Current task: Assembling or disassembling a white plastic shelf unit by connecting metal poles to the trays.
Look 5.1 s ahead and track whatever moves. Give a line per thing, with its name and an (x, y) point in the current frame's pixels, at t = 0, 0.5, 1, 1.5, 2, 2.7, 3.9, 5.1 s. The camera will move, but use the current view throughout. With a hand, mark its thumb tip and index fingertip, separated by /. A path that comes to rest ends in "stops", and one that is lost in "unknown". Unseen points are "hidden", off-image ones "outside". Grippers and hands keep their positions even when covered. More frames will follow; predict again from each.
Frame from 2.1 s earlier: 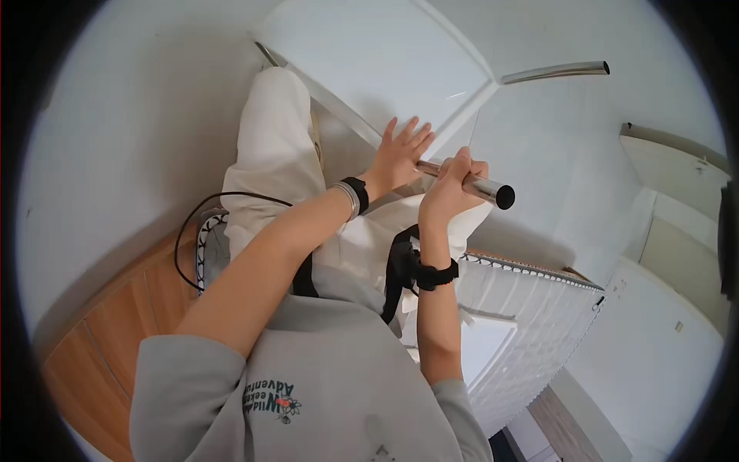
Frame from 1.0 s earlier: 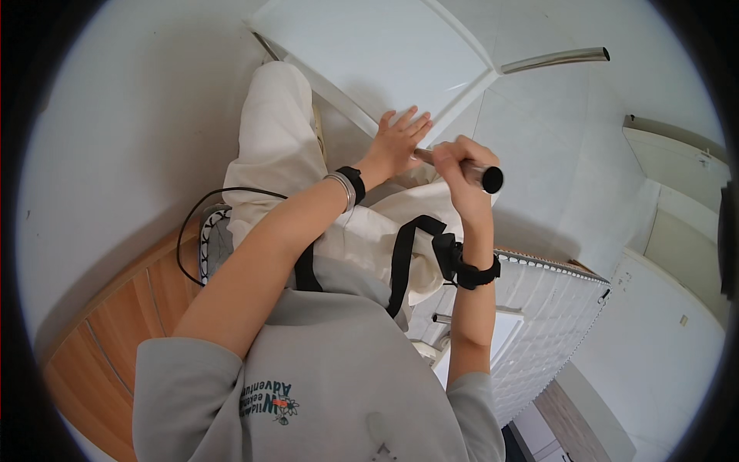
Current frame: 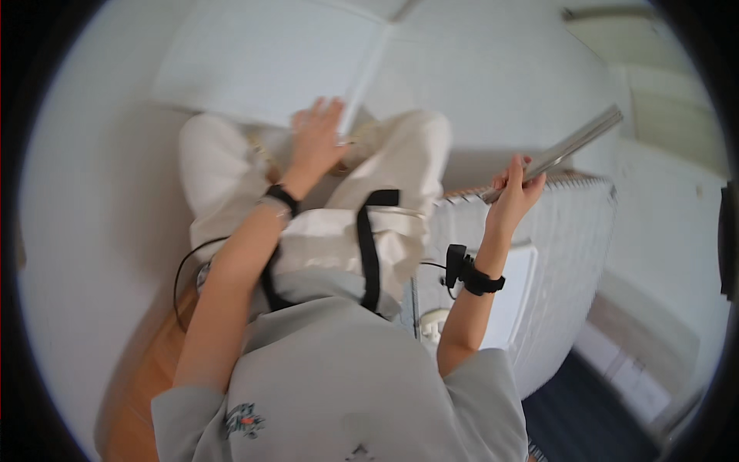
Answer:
white plastic shelf unit: (275, 60) (286, 59) (281, 56) (270, 63) (269, 59) (283, 30) (290, 44) (288, 37)
chrome metal pole: (557, 154) (499, 284) (503, 263) (511, 267) stops
chrome metal pole: (405, 9) (405, 9) (405, 9) (405, 9) (441, 22) (392, 81) (388, 116) (380, 110)
left hand: (345, 142)/(341, 105) (341, 142)/(338, 107) (340, 139)/(335, 106) (337, 155)/(334, 120) (319, 168)/(321, 132) (219, 135)/(238, 109) (333, 128)/(345, 106) (332, 126)/(345, 104)
right hand: (515, 156)/(516, 162) (487, 282)/(500, 286) (497, 259)/(505, 260) (444, 47)/(468, 31) (424, 19)/(433, 15) (369, 83)/(391, 84) (366, 96)/(374, 117) (339, 121)/(361, 129)

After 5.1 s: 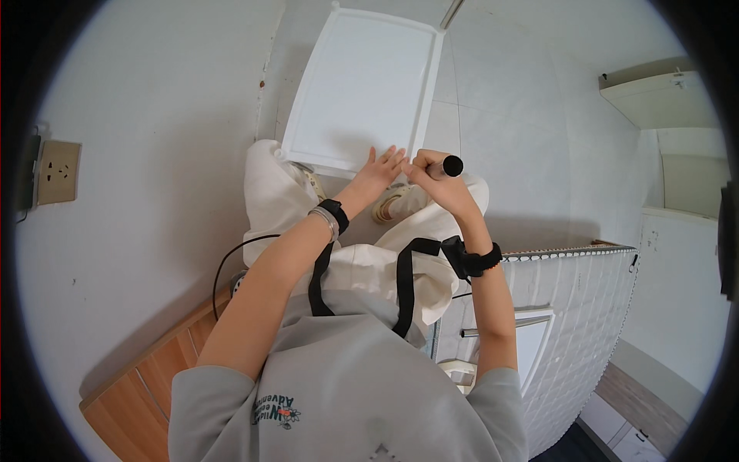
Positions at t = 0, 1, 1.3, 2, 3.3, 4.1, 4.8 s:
chrome metal pole: (438, 169) (438, 171) (439, 175) (444, 179) (454, 184) (450, 188) (448, 158)
right hand: (404, 171)/(420, 182) (408, 164)/(417, 178) (424, 155)/(418, 173) (413, 169)/(424, 183) (430, 163)/(434, 182) (421, 168)/(429, 186) (421, 154)/(431, 174)

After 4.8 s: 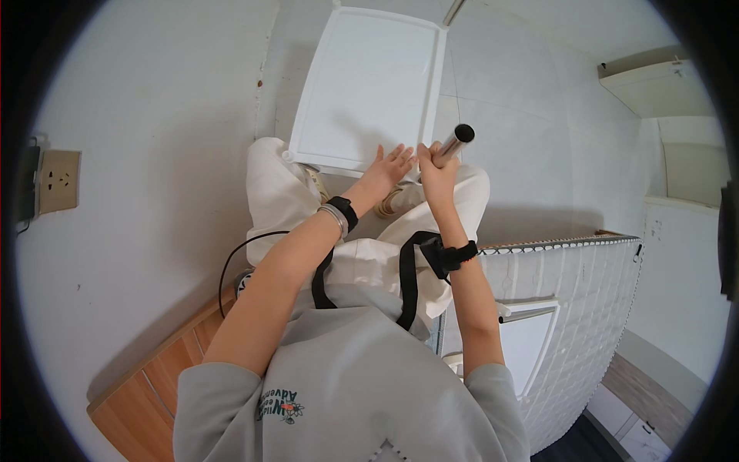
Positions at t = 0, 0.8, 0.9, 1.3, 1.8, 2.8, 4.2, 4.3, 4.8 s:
chrome metal pole: (447, 150) (461, 170) (460, 171) (453, 177) (447, 189) (532, 343) (530, 324) stops
right hand: (419, 148)/(430, 167) (433, 157)/(439, 177) (432, 158)/(438, 178) (428, 160)/(434, 180) (421, 170)/(425, 186) (529, 336)/(532, 340) (463, 172)/(466, 168) (434, 154)/(442, 147) (419, 127)/(431, 131)

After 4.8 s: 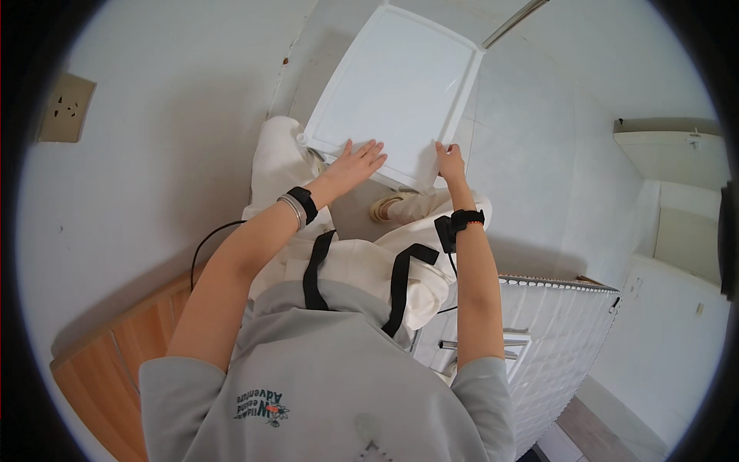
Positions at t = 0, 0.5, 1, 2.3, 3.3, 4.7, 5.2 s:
white plastic shelf unit: (396, 95) (412, 98) (423, 106) (430, 96) (411, 84) (387, 95) (401, 83)
chrome metal pole: (514, 21) (514, 21) (514, 21) (563, 122) (515, 164) (452, 206) (445, 192)
left hand: (363, 168)/(382, 153) (346, 149)/(372, 144) (386, 206)/(404, 184) (352, 178)/(366, 162) (394, 138)/(413, 129) (339, 123)/(370, 117) (385, 153)/(405, 139)
right hand: (437, 143)/(446, 149) (425, 154)/(431, 165) (427, 164)/(425, 175) (582, 109)/(588, 118) (514, 138)/(515, 159) (435, 180)/(440, 203) (428, 169)/(432, 181)

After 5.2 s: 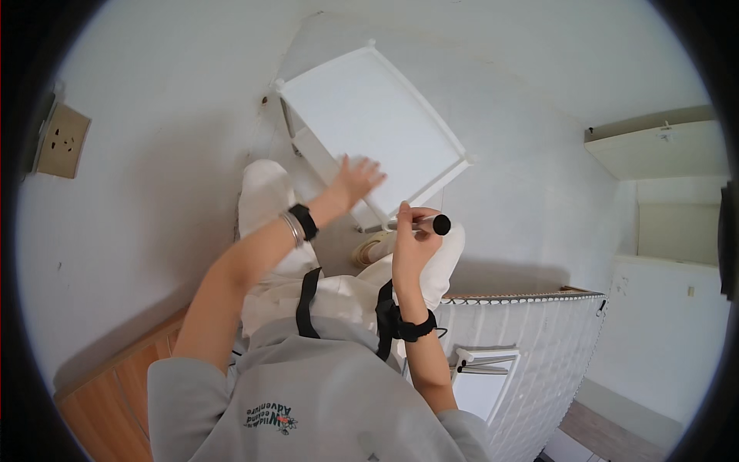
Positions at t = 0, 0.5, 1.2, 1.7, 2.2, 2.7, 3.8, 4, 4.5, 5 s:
chrome metal pole: (420, 224) (423, 220) (422, 218) (424, 222) (430, 220) (433, 215) (428, 221) (415, 237) stops
left hand: (362, 190)/(381, 175) (382, 221)/(395, 203) (388, 231)/(395, 201) (386, 230)/(396, 205) (390, 233)/(398, 203) (387, 232)/(396, 204) (382, 238)/(391, 209) stops
right hand: (403, 206)/(407, 217) (418, 194)/(418, 217) (411, 195)/(409, 214) (405, 203)/(409, 221) (405, 206)/(413, 220) (410, 199)/(418, 218) (409, 202)/(414, 224) (396, 217)/(401, 237) (403, 207)/(408, 229) (402, 211)/(407, 231)

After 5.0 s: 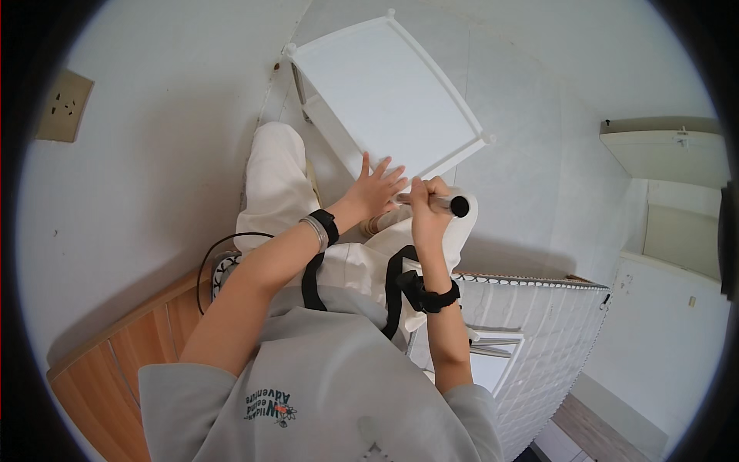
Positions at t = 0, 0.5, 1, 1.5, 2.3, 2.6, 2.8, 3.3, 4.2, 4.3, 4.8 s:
chrome metal pole: (435, 203) (436, 203) (448, 200) (449, 205) (444, 193) (448, 197) (447, 199) (445, 190) (448, 195) (443, 198) (439, 200)
right hand: (418, 177)/(422, 199) (418, 181)/(421, 199) (448, 173)/(443, 193) (436, 185)/(440, 203) (425, 171)/(422, 188) (424, 177)/(426, 194) (419, 181)/(425, 197) (418, 175)/(421, 192) (421, 178)/(428, 196) (417, 182)/(424, 199) (417, 180)/(425, 202)

